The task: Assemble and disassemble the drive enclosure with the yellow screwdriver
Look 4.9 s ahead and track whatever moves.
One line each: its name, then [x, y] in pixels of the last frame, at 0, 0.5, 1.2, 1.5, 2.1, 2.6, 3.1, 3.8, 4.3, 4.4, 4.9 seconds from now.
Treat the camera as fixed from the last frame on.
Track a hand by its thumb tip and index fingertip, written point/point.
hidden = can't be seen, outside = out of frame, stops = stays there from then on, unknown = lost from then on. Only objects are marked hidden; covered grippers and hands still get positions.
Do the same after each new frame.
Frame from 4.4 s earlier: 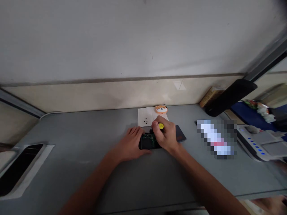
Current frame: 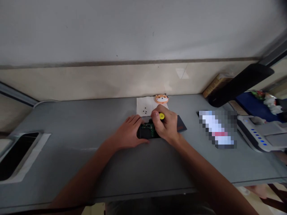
yellow and black screwdriver: [155, 119] [156, 118] [155, 120] [156, 119] [156, 117] [156, 118] [156, 118] [158, 116] [158, 114] stops
left hand: [149, 142]/[144, 127] [148, 141]/[143, 127] [149, 136]/[144, 127] [148, 134]/[143, 128] [144, 127]/[142, 129] [139, 124]/[143, 127] [139, 122]/[142, 126] [141, 122]/[142, 126] stops
right hand: [154, 111]/[154, 121] [155, 109]/[156, 119] [155, 110]/[154, 120] [155, 108]/[155, 118] [157, 104]/[155, 115] [155, 106]/[154, 116] [156, 106]/[154, 116] [160, 105]/[157, 116] [162, 103]/[158, 115] [163, 102]/[159, 114] [161, 104]/[158, 115]

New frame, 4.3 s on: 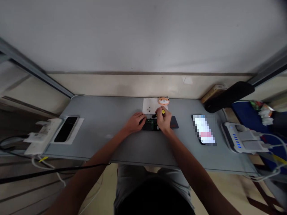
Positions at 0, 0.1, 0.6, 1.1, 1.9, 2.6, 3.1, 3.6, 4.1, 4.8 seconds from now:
yellow and black screwdriver: [157, 115] [159, 114] [158, 115] [158, 114] [165, 113] [178, 130] [173, 130] [177, 127] [173, 127] [174, 128]
green circuit board: [153, 124] [153, 124] [153, 124] [153, 124] [153, 124] [153, 124] [154, 125] [155, 124] [157, 143] [156, 142]
left hand: [146, 119]/[147, 121] [146, 119]/[147, 121] [145, 119]/[147, 120] [146, 120]/[147, 120] [145, 120]/[147, 120] [160, 107]/[159, 109] [156, 132]/[157, 118] [156, 128]/[159, 115] [158, 145]/[160, 134] [141, 124]/[145, 119]
right hand: [159, 108]/[157, 115] [160, 107]/[158, 115] [159, 108]/[157, 115] [159, 108]/[156, 114] [174, 107]/[165, 113] [174, 131]/[172, 125] [169, 130]/[168, 124] [175, 129]/[172, 123] [172, 127]/[170, 121] [173, 131]/[168, 123]

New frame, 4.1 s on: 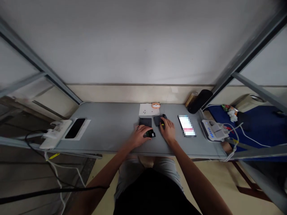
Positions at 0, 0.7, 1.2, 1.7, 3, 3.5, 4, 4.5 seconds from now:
left hand: [151, 138]/[153, 129] [138, 122]/[141, 118] [138, 124]/[141, 120] [138, 125]/[140, 120] [139, 126]/[141, 121] [139, 126]/[141, 118] [138, 125]/[139, 118] [138, 125]/[141, 119]
right hand: [161, 123]/[160, 118] [163, 126]/[159, 120] [164, 127]/[159, 120] stops

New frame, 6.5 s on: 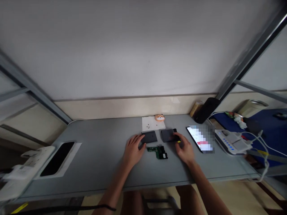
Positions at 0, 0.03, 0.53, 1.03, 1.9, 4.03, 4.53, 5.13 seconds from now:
yellow and black screwdriver: [177, 138] [176, 137] [175, 137] [176, 136] [185, 140] hidden hidden [170, 134]
left hand: [143, 142]/[144, 135] [143, 142]/[144, 135] [144, 142]/[144, 133] [142, 138]/[143, 134] [157, 147]/[157, 143] [163, 157]/[160, 144] [164, 153]/[160, 144] [158, 144]/[158, 147]
right hand: [177, 142]/[172, 132] [176, 142]/[172, 132] [172, 139]/[169, 133] [172, 137]/[171, 131] [182, 133]/[182, 136] unknown

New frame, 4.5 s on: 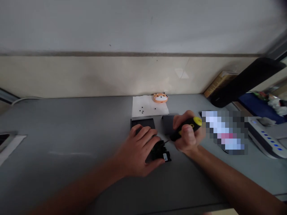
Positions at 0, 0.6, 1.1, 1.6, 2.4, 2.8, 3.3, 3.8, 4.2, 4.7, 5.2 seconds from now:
yellow and black screwdriver: hidden [184, 130] [182, 105] [184, 104] [186, 111] [179, 110] [174, 117] [168, 139] [167, 140] [164, 126] [164, 126]
green circuit board: [158, 152] [159, 153] [156, 150] [156, 150] [156, 150] [156, 150] [156, 150] [157, 151] [153, 144] [149, 126] [150, 126]
left hand: [166, 161]/[160, 142] [157, 144]/[157, 147] [154, 108]/[152, 111] [143, 111]/[143, 112] [134, 121]/[134, 126] [128, 113]/[135, 113] [130, 115]/[134, 113] [133, 120]/[135, 119] [128, 118]/[132, 118] [129, 120]/[133, 121] [129, 121]/[132, 121]

